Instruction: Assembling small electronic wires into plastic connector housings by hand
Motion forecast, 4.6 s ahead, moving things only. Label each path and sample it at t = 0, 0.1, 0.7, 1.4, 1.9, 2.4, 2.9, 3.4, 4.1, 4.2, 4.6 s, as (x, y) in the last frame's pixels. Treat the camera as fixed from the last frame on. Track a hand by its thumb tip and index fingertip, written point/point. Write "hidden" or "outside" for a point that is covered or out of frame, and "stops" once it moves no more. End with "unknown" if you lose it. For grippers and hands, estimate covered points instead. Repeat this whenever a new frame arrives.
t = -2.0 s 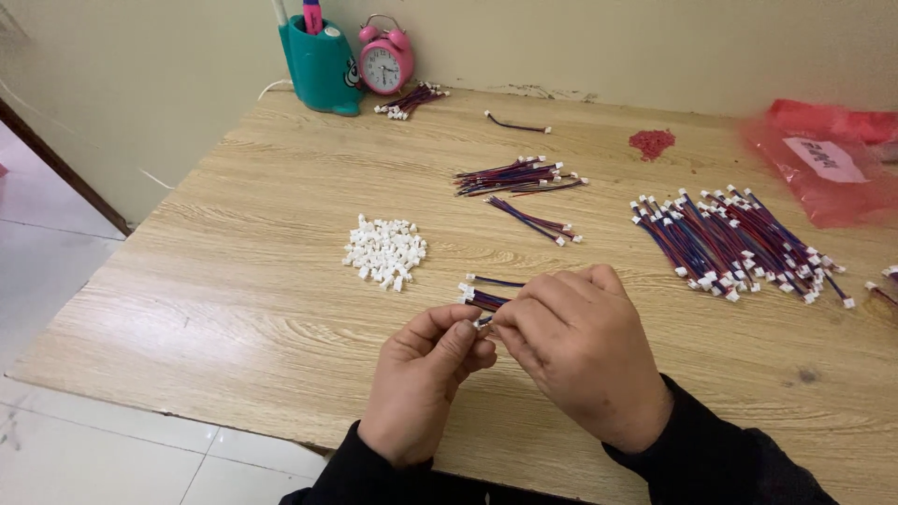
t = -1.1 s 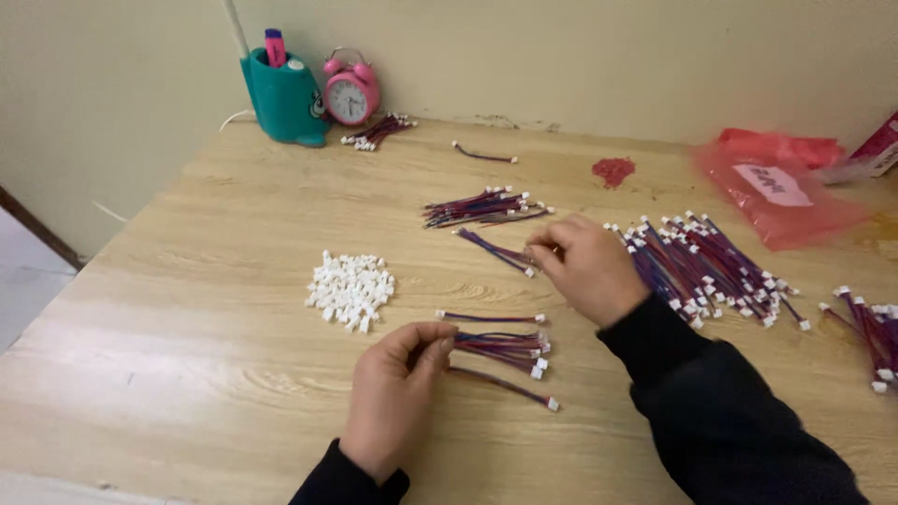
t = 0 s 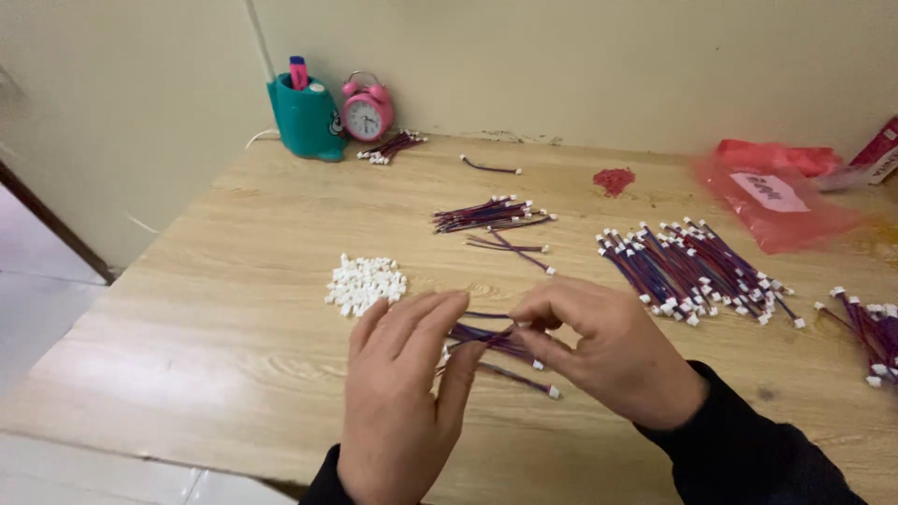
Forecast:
red and blue wire with white connector: (484, 345) (487, 366) (512, 368) (481, 363) stops
left hand: (478, 344)/(467, 303) (494, 365)/(488, 327) (453, 378)/(454, 397) (448, 361)/(459, 346) (467, 368)/(473, 368) (460, 361)/(467, 374) (461, 361)/(468, 366) (467, 366)/(462, 366) (454, 364)/(456, 353) (448, 358)/(457, 354) (457, 364)/(459, 360)
right hand: (513, 331)/(514, 330) (509, 358)/(508, 346) (575, 350)/(569, 339) (489, 366)/(495, 379) (484, 369)/(488, 382) (479, 370)/(473, 370) (479, 372)/(478, 377) (481, 372)/(480, 382) (486, 363)/(497, 387) (487, 364)/(494, 384) (487, 371)/(492, 383)

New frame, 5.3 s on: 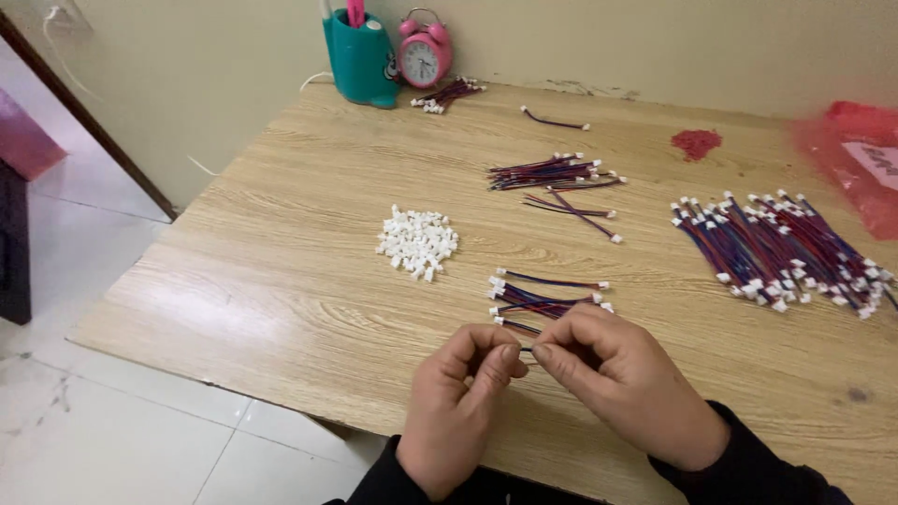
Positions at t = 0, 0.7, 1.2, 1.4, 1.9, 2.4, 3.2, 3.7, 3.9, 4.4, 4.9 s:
red and blue wire with white connector: (530, 349) (532, 352) (538, 356) (541, 356) (545, 367) (549, 360) (543, 360) (575, 367) (574, 357) (540, 337) (544, 341)
small white connector housing: hidden hidden (492, 326) (514, 340) (522, 359) (515, 353) (515, 358) (524, 357) (526, 350) (513, 334) (516, 342)
left hand: (512, 350)/(517, 354) (433, 277)/(421, 288) (479, 319)/(500, 309) (504, 329)/(512, 336) (513, 370)/(525, 350) (506, 355)/(520, 347) (503, 357)/(519, 348) (518, 357)/(532, 352) (518, 348)/(533, 344) (501, 330)/(506, 323) (505, 340)/(509, 319)
right hand: (538, 351)/(538, 361) (531, 348)/(534, 362) (540, 356)/(541, 369) (543, 356)/(540, 370) (541, 367)/(548, 385) (554, 361)/(560, 378) (544, 359)/(557, 375) (542, 360)/(554, 377) (546, 350)/(553, 372) (552, 373)/(548, 379) (548, 351)/(564, 365)

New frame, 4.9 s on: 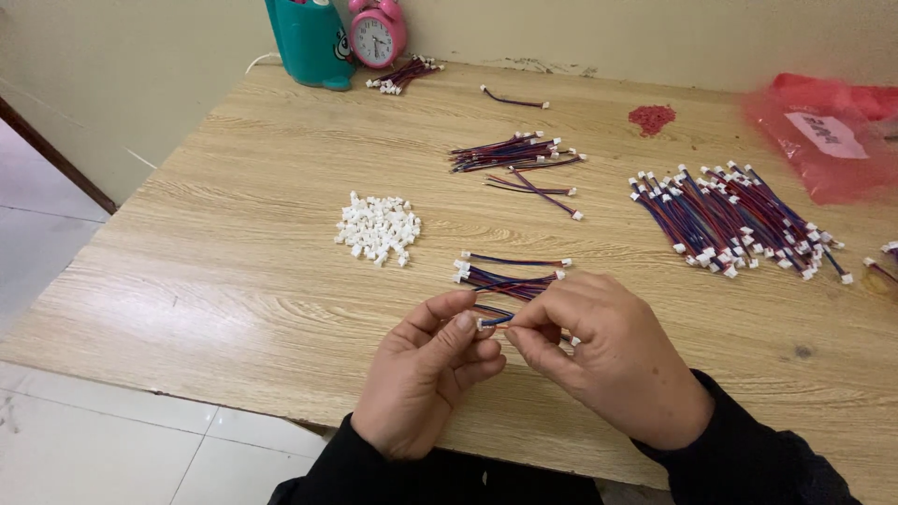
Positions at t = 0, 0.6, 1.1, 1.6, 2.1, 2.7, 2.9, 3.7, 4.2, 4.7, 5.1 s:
red and blue wire with white connector: (507, 321) (504, 323) (499, 318) (501, 309) (515, 313) (516, 292) (521, 289) hidden hidden hidden hidden
red and blue wire with white connector: (544, 195) (544, 195) (544, 195) (544, 195) (544, 195) (544, 195) (549, 195) (539, 247) (528, 311) (530, 298) (496, 305)
small white connector housing: (480, 324) (479, 328) (477, 322) (478, 316) (499, 314) (462, 296) hidden hidden hidden hidden hidden
left hand: (468, 323)/(472, 302) (470, 326)/(472, 305) (466, 322)/(467, 297) (470, 315)/(470, 293) (490, 317)/(492, 294) (460, 279)/(460, 267) (472, 281)/(473, 277) (553, 266)/(552, 215) (531, 322)/(540, 316) (473, 309)/(463, 337) (495, 308)/(495, 316)
right hand: (509, 331)/(525, 343) (510, 336)/(525, 348) (506, 324)/(521, 339) (515, 304)/(528, 325) (520, 317)/(531, 328) (609, 251)/(599, 238) (589, 230)/(591, 219) (557, 258)/(565, 241) (563, 319)/(539, 310) (595, 281)/(584, 281) (497, 322)/(499, 315)

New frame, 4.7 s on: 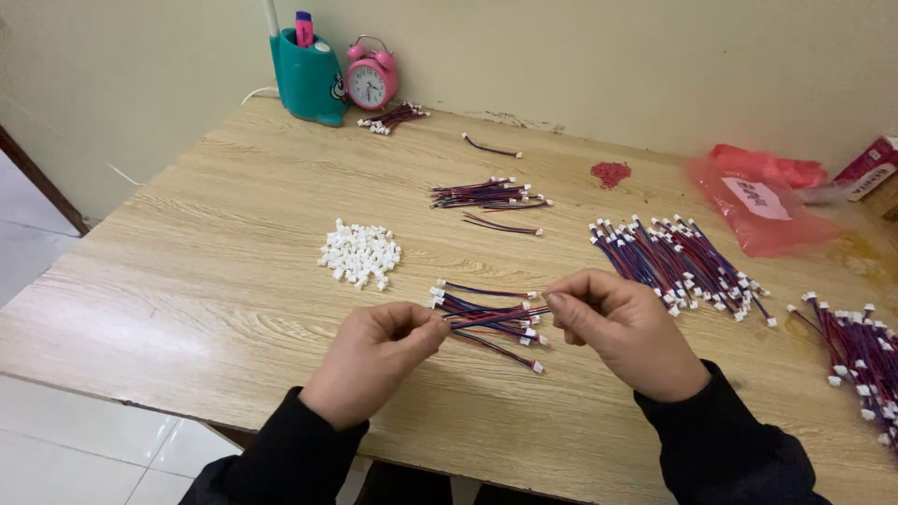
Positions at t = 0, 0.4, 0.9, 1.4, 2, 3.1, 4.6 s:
red and blue wire with white connector: (497, 317) (466, 321) (467, 302) (470, 301) (459, 329) (476, 318) (464, 314)
small white connector housing: hidden hidden hidden hidden hidden (443, 289) (453, 316)
left hand: (446, 324)/(436, 349) (466, 325)/(465, 333) (452, 310)/(454, 305) (457, 304)/(459, 304) (354, 293)/(353, 287) (437, 298)/(442, 288) (449, 319)/(456, 323)
right hand: (553, 303)/(545, 304) (467, 336)/(469, 331) (477, 310)/(477, 320) (475, 309)/(472, 306) (456, 330)/(463, 340) (475, 317)/(480, 329) (470, 315)/(471, 322)

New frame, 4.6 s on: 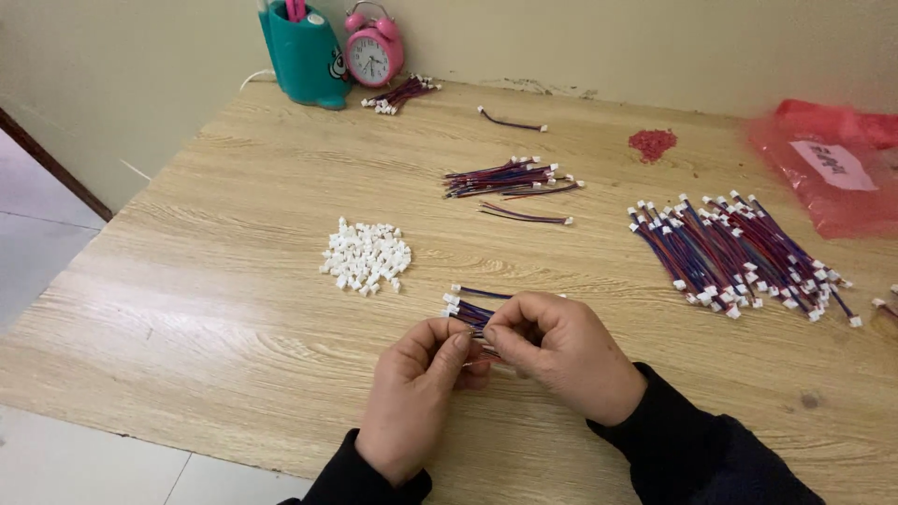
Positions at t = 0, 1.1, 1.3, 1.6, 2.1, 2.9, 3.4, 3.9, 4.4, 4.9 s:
left hand: (467, 337)/(475, 342) (463, 336)/(472, 332) (451, 330)/(463, 333) (461, 338)/(468, 335) (453, 338)/(463, 321) (457, 343)/(465, 333) (471, 346)/(478, 342) (459, 337)/(469, 327) stops
right hand: (490, 334)/(492, 342) (492, 335)/(496, 349) (492, 335)/(496, 348) (491, 339)/(495, 349) (487, 345)/(493, 354) (492, 346)/(498, 358) (487, 351)/(497, 367) (489, 344)/(479, 336) (492, 343)/(500, 347) (489, 343)/(499, 348)

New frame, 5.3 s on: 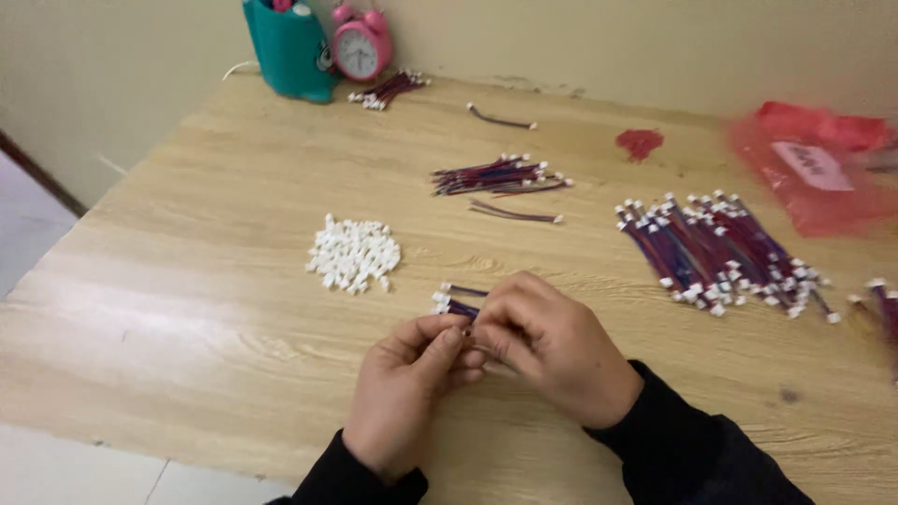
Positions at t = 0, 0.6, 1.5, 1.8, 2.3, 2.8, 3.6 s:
red and blue wire with white connector: (474, 337) (505, 335) hidden hidden hidden hidden hidden
red and blue wire with white connector: (515, 215) (527, 207) (516, 389) (507, 389) (486, 381) (480, 363) (496, 401)
left hand: (457, 336)/(463, 325) (455, 328)/(459, 301) (460, 392)/(469, 393) (452, 384)/(445, 392) (440, 374)/(452, 360) (456, 368)/(460, 366) (476, 404)/(481, 402)
right hand: (477, 330)/(484, 335) (556, 225)/(563, 232) (569, 372)/(569, 368) (568, 380)/(566, 356) (498, 385)/(499, 401) (493, 373)/(482, 374) (503, 410)/(483, 400)

